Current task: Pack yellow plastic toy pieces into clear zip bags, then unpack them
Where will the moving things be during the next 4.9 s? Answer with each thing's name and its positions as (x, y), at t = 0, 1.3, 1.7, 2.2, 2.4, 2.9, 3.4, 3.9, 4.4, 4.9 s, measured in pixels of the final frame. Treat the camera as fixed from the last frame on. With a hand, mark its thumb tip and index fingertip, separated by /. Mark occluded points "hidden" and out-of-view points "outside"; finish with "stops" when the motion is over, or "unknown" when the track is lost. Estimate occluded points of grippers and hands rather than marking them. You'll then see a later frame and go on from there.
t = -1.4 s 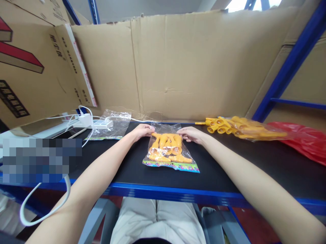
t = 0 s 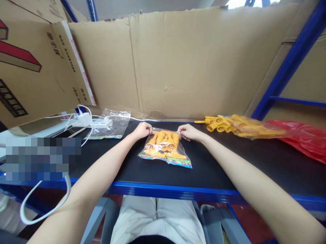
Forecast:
clear bag full of yellow toy horns: (165, 146) (162, 149) (163, 151) (207, 106) (221, 110) (252, 119) (257, 120) (253, 120) stops
clear bag with colorful header: (111, 125) (111, 125) (111, 125) (111, 125) (111, 125) (111, 125) (111, 125) (116, 124) (132, 124) (142, 124)
left hand: (147, 132)/(150, 135) (153, 128)/(154, 130) (155, 127)/(157, 130) (149, 123)/(154, 122) (152, 126)/(157, 124) (153, 128)/(158, 125) (142, 126)/(140, 121) (147, 129)/(140, 129) (159, 134)/(152, 133) (151, 137)/(162, 132)
right hand: (183, 135)/(180, 135) (170, 133)/(173, 133) (169, 135)/(166, 135) (218, 104)/(222, 106) unknown

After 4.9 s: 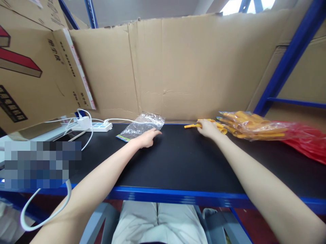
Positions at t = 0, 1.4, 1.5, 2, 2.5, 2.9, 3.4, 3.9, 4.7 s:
clear bag with colorful header: (142, 127) (150, 130) (150, 129) (150, 130) (146, 129) (144, 129) (150, 130) (155, 132) (171, 135)
yellow plastic toy horn: hidden (178, 134) (178, 134) (175, 132) (171, 132) (171, 132) (168, 134) (161, 136) (162, 136)
left hand: (151, 140)/(162, 134) (154, 136)/(153, 136) (154, 136)/(153, 136) (154, 135)/(153, 136) (163, 136)/(156, 138) (158, 137)/(155, 139) (165, 137)/(164, 139) (139, 127)/(135, 125) (151, 134)/(154, 131)
right hand: (200, 127)/(197, 123) (183, 138)/(180, 133) (184, 138)/(181, 133) (184, 135)/(182, 129) (180, 133)/(178, 128) (179, 133)/(177, 128) (168, 140)/(166, 134) (169, 142)/(169, 138) (172, 142)/(168, 137)

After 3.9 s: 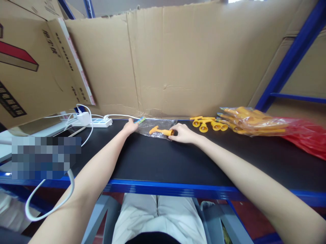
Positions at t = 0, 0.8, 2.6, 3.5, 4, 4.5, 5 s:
clear bag with colorful header: (155, 128) (172, 131) (163, 129) (157, 129) (163, 130) (170, 134) (171, 134)
yellow plastic toy horn: (161, 131) (162, 132) (152, 132) (147, 131) (153, 133) (160, 136) (161, 137)
yellow plastic toy horn: hidden hidden hidden (180, 130) (171, 129) stops
left hand: (139, 123)/(135, 121) (151, 130)/(155, 127) (149, 126)/(149, 126) (144, 125)/(144, 125) (149, 127)/(150, 125) (158, 129)/(161, 128) (159, 130)/(161, 127)
right hand: (169, 137)/(169, 134) (173, 137)/(168, 133) (192, 126)/(195, 123) (184, 132)/(182, 130) (176, 131)/(175, 130) (175, 131)/(173, 128) (174, 132)/(171, 127)

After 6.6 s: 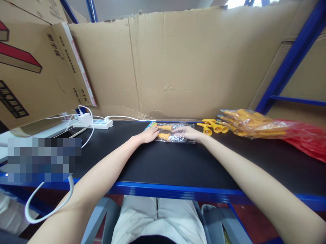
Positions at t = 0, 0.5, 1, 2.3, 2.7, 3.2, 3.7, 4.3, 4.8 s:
clear bag with colorful header: (171, 133) (166, 133) (166, 133) (155, 130) (156, 130) (167, 134) (169, 136) stops
yellow plastic toy horn: (161, 136) (158, 137) (158, 137) (149, 134) (149, 134) (158, 139) (160, 141) stops
yellow plastic toy horn: (164, 128) (161, 129) (161, 128) (152, 126) (153, 126) (162, 129) (164, 131) stops
yellow plastic toy horn: hidden hidden (206, 130) (191, 130) (186, 125) (179, 130) (180, 130) (184, 131) (180, 133)
left hand: (159, 131)/(159, 128) (155, 129)/(155, 131) (156, 130)/(159, 132) (148, 127)/(151, 128) (149, 127)/(151, 128) (157, 130)/(161, 128) (158, 130)/(162, 129) (163, 129)/(163, 132) (162, 128)/(162, 130)
right hand: (175, 135)/(171, 133) (170, 140)/(166, 136) (166, 139)/(163, 132) (195, 131)/(193, 130) (187, 127)/(187, 127) (181, 131)/(182, 132) (183, 131)/(183, 132) (186, 133)/(187, 133) (182, 135)/(183, 136)

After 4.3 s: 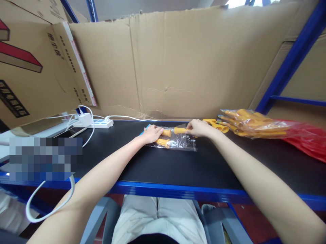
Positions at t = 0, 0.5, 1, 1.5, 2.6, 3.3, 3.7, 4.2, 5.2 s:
yellow plastic toy horn: (165, 133) (164, 133) (162, 132) (162, 134) (160, 134) (158, 133) (157, 133) (160, 135) (161, 135)
yellow plastic toy horn: (184, 131) (181, 133) (179, 132) (180, 132) (167, 131) (164, 130) (162, 131) (165, 131) (166, 132)
left hand: (163, 129)/(164, 131) (162, 128)/(162, 130) (161, 126)/(160, 133) (161, 126)/(159, 134) (155, 120)/(155, 123) (150, 117)/(152, 120) (146, 117)/(151, 121) (149, 119)/(155, 121) (157, 130)/(157, 125)
right hand: (186, 133)/(187, 133) (182, 135)/(183, 135) (181, 133)/(181, 133) (181, 133)/(182, 133) (177, 133)/(172, 130) (177, 135)/(173, 128) (173, 136)/(172, 130) (171, 138)/(169, 134) (172, 135)/(170, 138)

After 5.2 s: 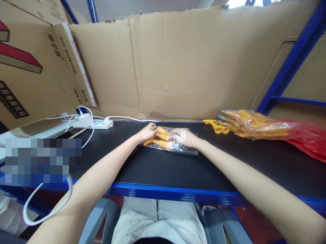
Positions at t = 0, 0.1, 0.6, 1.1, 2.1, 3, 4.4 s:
clear bag with colorful header: (170, 140) (170, 139) (171, 139) (173, 136) (172, 137) (174, 137) (169, 132)
yellow plastic toy horn: (161, 136) (162, 136) (162, 134) (164, 130) (161, 130) (164, 130) (161, 126)
left hand: (156, 131)/(157, 126) (156, 130)/(157, 126) (154, 120)/(158, 123) (158, 133)/(154, 132) (153, 128)/(154, 133) (159, 132)/(163, 131) (157, 131)/(161, 130)
right hand: (172, 136)/(170, 139) (171, 136)/(169, 137) (167, 139)/(171, 138) (171, 134)/(175, 133) (169, 143)/(168, 141) (168, 139)/(168, 140) (177, 134)/(175, 126)

